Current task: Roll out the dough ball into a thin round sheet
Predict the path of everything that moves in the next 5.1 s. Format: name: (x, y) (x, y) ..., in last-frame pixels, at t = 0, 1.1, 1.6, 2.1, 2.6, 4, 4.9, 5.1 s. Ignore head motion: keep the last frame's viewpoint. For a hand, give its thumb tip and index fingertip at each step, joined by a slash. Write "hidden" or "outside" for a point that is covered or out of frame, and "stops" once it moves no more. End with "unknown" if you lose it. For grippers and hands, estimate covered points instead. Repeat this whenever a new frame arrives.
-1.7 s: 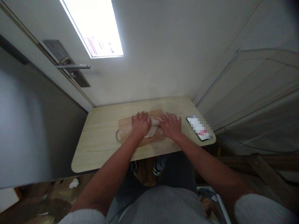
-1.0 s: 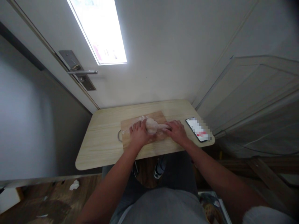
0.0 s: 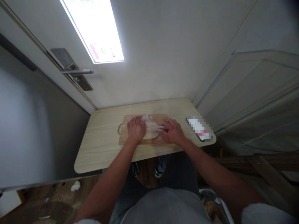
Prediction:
wooden rolling pin: (153, 126) (151, 124) (150, 123) (150, 121) (151, 123) (153, 128) (152, 122) (151, 121)
left hand: (143, 122)/(141, 118) (142, 117)/(142, 112) (141, 113)/(141, 111) (140, 109)/(139, 107) (142, 113)/(141, 110) (145, 120)/(145, 116) (144, 113)/(144, 109) (143, 110)/(143, 107)
right hand: (159, 129)/(161, 126) (159, 117)/(158, 112) (159, 115)/(158, 110) (158, 113)/(158, 108) (159, 116)/(159, 111) (159, 129)/(164, 119) (157, 117)/(160, 111) (157, 115)/(159, 110)

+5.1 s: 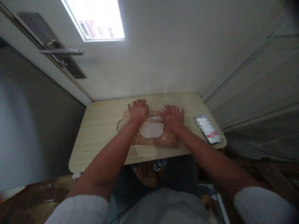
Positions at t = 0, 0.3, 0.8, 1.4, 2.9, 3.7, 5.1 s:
wooden rolling pin: (155, 118) (155, 118) (156, 123) (159, 131) (150, 118) (150, 119) (149, 121)
left hand: (147, 106)/(146, 102) (147, 105)/(146, 102) (147, 113)/(147, 108) (150, 131)/(147, 121) (143, 110)/(141, 108) (144, 112)/(143, 111) (143, 115)/(141, 111)
right hand: (162, 112)/(165, 106) (162, 111)/(165, 106) (163, 119)/(166, 114) (168, 127)/(169, 126) (156, 113)/(157, 108) stops

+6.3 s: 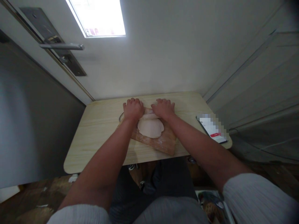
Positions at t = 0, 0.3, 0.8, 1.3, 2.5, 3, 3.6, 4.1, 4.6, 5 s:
wooden rolling pin: (149, 116) (149, 116) (149, 119) (151, 124) (152, 121) (151, 118) (150, 116) (150, 114) stops
left hand: (141, 103)/(139, 104) (141, 104)/(139, 105) (143, 110)/(141, 108) (144, 121)/(142, 116) (143, 116)/(141, 113) (142, 109)/(141, 107) (141, 103)/(139, 103) (140, 99)/(138, 101) stops
right hand: (153, 105)/(158, 102) (154, 105)/(158, 101) (155, 110)/(159, 105) (159, 119)/(160, 115) (160, 114)/(161, 110) (157, 107)/(160, 106) (155, 103)/(159, 102) (154, 101)/(160, 99) stops

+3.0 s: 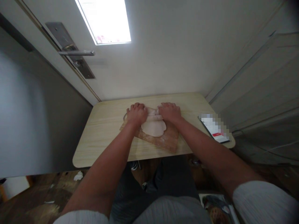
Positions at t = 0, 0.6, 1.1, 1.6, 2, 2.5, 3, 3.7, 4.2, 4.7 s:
left hand: (145, 108)/(144, 107) (144, 103)/(143, 103) (143, 99)/(141, 101) (143, 98)/(141, 99) (143, 98)/(141, 99) (145, 103)/(142, 104) (145, 110)/(143, 108) (147, 120)/(144, 116) (145, 114)/(143, 111) (144, 108)/(143, 105)
right hand: (160, 107)/(162, 106) (158, 104)/(162, 103) (157, 101)/(162, 100) (156, 99)/(162, 98) (157, 100)/(162, 99) (158, 103)/(163, 102) (161, 109)/(163, 106) (163, 117)/(165, 114) (161, 112)/(163, 108) (159, 108)/(161, 103)

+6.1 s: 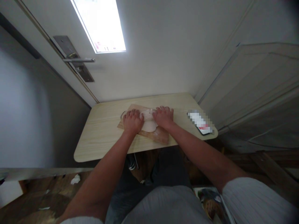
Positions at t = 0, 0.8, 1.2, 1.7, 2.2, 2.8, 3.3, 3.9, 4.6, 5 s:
wooden rolling pin: (148, 118) (151, 129) (148, 119) (147, 117) (146, 116) (147, 117) (147, 117) (148, 119) (147, 117) (147, 115)
left hand: (142, 115)/(139, 112) (144, 128)/(140, 123) (140, 116)/(136, 110) (139, 112)/(138, 109) (138, 107)/(138, 107) (138, 105)/(136, 107) (139, 109)/(137, 110) (139, 115)/(138, 114) (139, 109)/(138, 107) (139, 105)/(138, 104)
right hand: (155, 112)/(157, 110) (157, 123)/(160, 120) (156, 115)/(156, 110) (154, 110)/(155, 106) (152, 107)/(154, 104) (151, 106)/(154, 103) (152, 109)/(155, 106) (155, 113)/(157, 110) (152, 109)/(155, 105) (150, 104)/(155, 101)

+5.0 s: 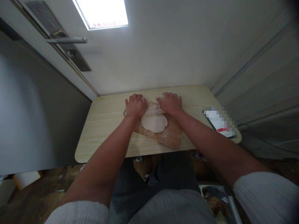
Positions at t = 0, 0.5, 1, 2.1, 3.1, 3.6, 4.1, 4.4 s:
wooden rolling pin: (154, 112) (153, 111) (154, 114) (157, 123) (155, 116) (155, 114) (154, 112) (153, 110)
left hand: (145, 100)/(143, 98) (145, 98)/(143, 98) (146, 105)/(143, 103) (150, 122)/(144, 113) (148, 111)/(145, 107) (147, 107)/(145, 103) (147, 103)/(145, 99) (147, 100)/(145, 97)
right hand: (158, 98)/(164, 95) (157, 97)/(164, 95) (160, 105)/(164, 99) (165, 120)/(172, 111) (163, 110)/(166, 104) (162, 106)/(164, 100) (159, 102)/(163, 97) (157, 99)/(162, 95)

